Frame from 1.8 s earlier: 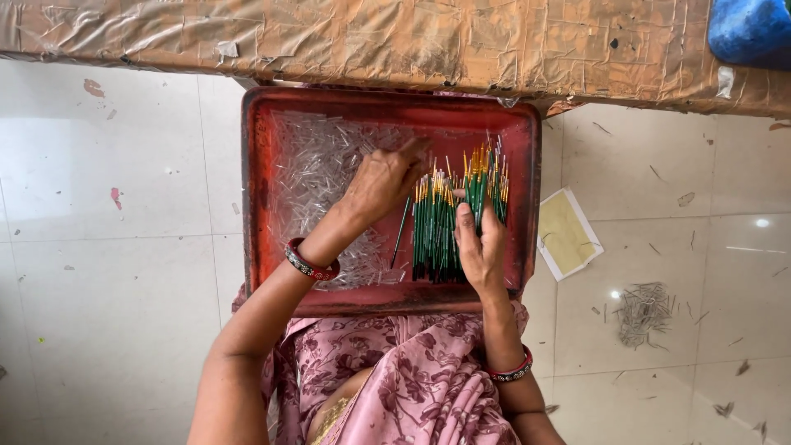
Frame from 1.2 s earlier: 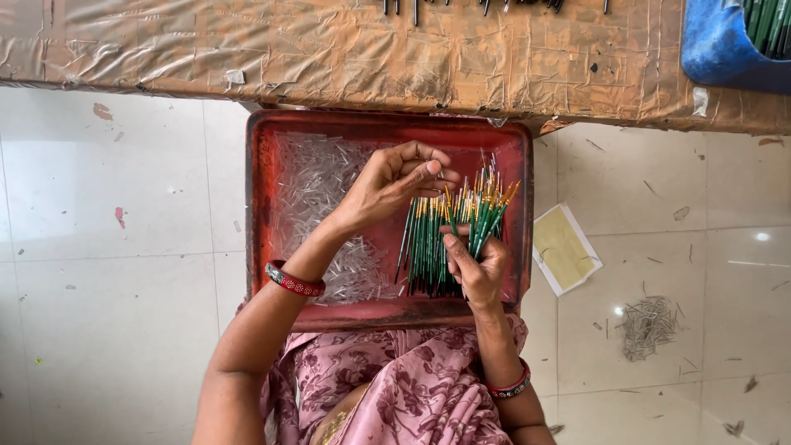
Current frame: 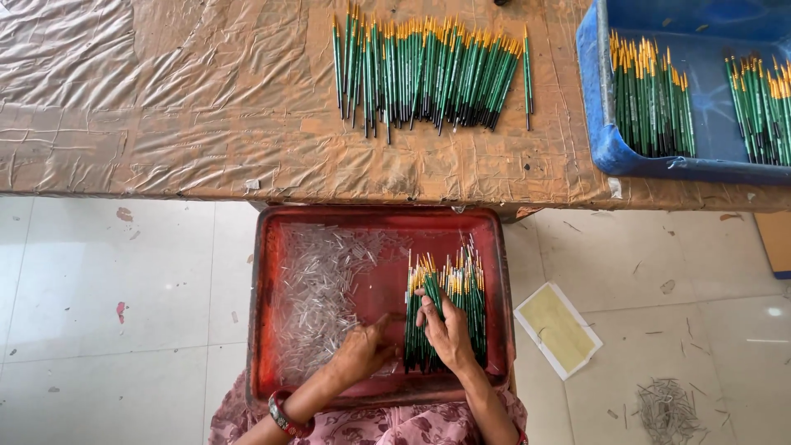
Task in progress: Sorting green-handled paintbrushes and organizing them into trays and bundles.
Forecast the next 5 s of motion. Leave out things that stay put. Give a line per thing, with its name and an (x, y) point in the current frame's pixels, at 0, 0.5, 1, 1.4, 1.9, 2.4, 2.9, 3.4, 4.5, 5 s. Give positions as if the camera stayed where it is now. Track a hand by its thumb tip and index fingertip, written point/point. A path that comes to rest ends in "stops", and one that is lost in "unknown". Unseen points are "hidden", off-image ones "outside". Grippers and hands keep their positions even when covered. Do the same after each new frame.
small handful of green paintbrushes: (434, 294) (441, 306) (446, 313) (435, 302) (448, 315) (443, 311) (470, 297) (445, 306) (443, 320) (436, 303)
left hand: (394, 345)/(384, 311) (391, 284)/(394, 279) (398, 268)/(410, 268) (401, 279)/(400, 269) (404, 271)/(415, 268) (409, 275)/(411, 278) (373, 331)/(353, 316) (361, 299)/(362, 302) (407, 284)/(414, 283) (407, 289)/(410, 283)
right hand: (427, 300)/(416, 292) (427, 313)/(418, 314) (427, 318)/(417, 323) (427, 306)/(425, 299) (428, 320)/(426, 319) (426, 319)/(419, 317) (454, 296)/(458, 288) (431, 310)/(423, 304) (426, 324)/(412, 325) (435, 313)/(424, 311)

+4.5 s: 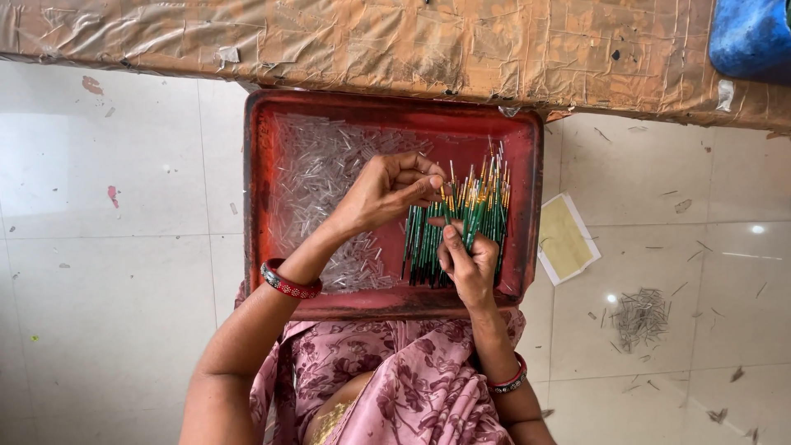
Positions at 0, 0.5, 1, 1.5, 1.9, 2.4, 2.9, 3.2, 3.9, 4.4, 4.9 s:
large bundle of green paintbrushes: (433, 235) (433, 235) (433, 235) (433, 235) (433, 235) (433, 235) (433, 235) (433, 235) (433, 235) (433, 235) (466, 218)
small handful of green paintbrushes: (470, 225) (464, 204) (469, 225) (469, 207) (466, 222) (468, 217) (458, 216) (456, 216) hidden hidden hidden
left hand: (435, 181)/(441, 179) (430, 184)/(433, 177) (437, 176)/(449, 176) (433, 190)/(429, 178) (435, 161)/(449, 160) (439, 170)/(439, 161) (440, 168)/(450, 160) (435, 156)/(451, 152) (456, 185)/(442, 183) (445, 208)/(438, 200) (433, 223)/(419, 214)
right hand: (450, 229)/(432, 226) (461, 216)/(447, 212) (451, 227)/(438, 221) (466, 215)/(452, 207) (453, 227)/(448, 226) (454, 214)/(456, 202) (455, 223)/(443, 212) (448, 226)/(440, 215) (445, 225)/(445, 218) (515, 196)/(520, 186) (506, 254)/(512, 240)

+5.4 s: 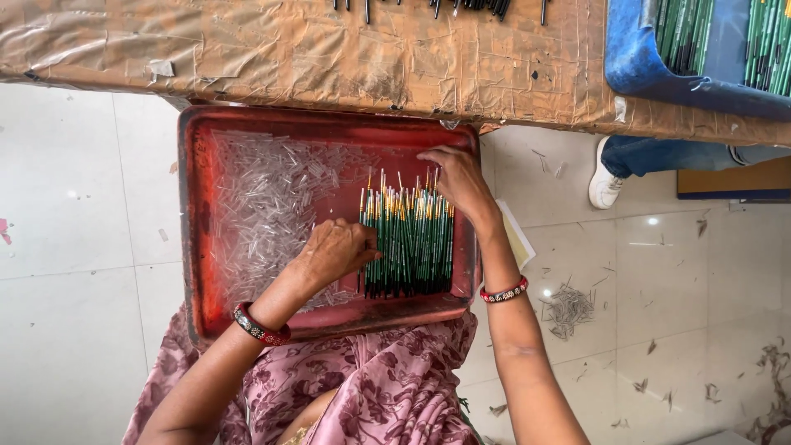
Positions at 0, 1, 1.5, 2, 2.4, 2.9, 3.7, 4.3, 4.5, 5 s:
large bundle of green paintbrushes: (407, 241) (369, 235) (389, 243) (399, 241) (403, 243) (431, 269) (394, 257) (381, 243) (406, 224) (432, 237)
left hand: (379, 254)/(368, 249) (365, 243)/(350, 234) (381, 245)/(360, 237) (388, 255)/(379, 253) (368, 204)/(376, 189) (434, 267)/(441, 186) (414, 227)/(415, 185) (408, 242)/(408, 181) (407, 226)/(397, 186) (438, 255)/(417, 155)
right hand: (452, 171)/(427, 156) (433, 217)/(418, 195) (382, 265)/(443, 218) (404, 257)/(429, 225) (418, 246)/(438, 219) (411, 235)/(418, 204) (412, 215)/(415, 203) (399, 232)/(399, 196) (401, 219)/(403, 205) (412, 218)/(403, 191)

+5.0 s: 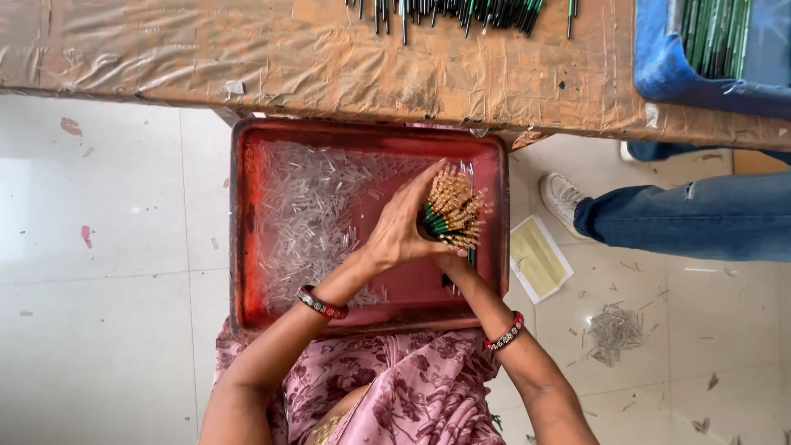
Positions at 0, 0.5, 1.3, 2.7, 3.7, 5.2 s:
large bundle of green paintbrushes: (449, 213) (432, 219) (401, 181) (614, 70) (646, 57) (532, 179)
left hand: (459, 258)/(438, 164) (451, 237)/(444, 184) (428, 183)/(421, 155) (456, 252)/(443, 235) (448, 254)/(439, 244) (495, 133)/(544, 176)
right hand: (435, 227)/(425, 202) (397, 234)/(407, 211) (398, 232)/(425, 194) (596, 19)/(628, 26) (658, 23)/(696, 18) (488, 176)/(502, 191)

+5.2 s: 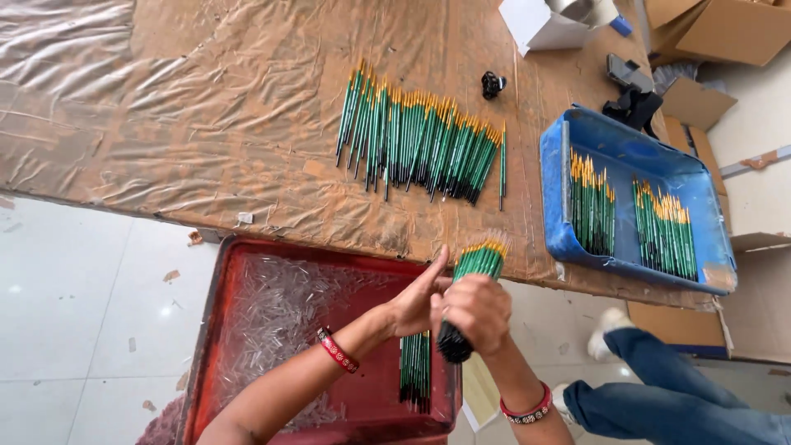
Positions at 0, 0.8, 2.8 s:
large bundle of green paintbrushes: (471, 297) (410, 144) outside
left hand: (442, 256)/(479, 291) (439, 166)/(425, 123) (366, 1)/outside
right hand: (439, 292)/(451, 304) (483, 278)/(506, 273) (339, 334)/(341, 329)

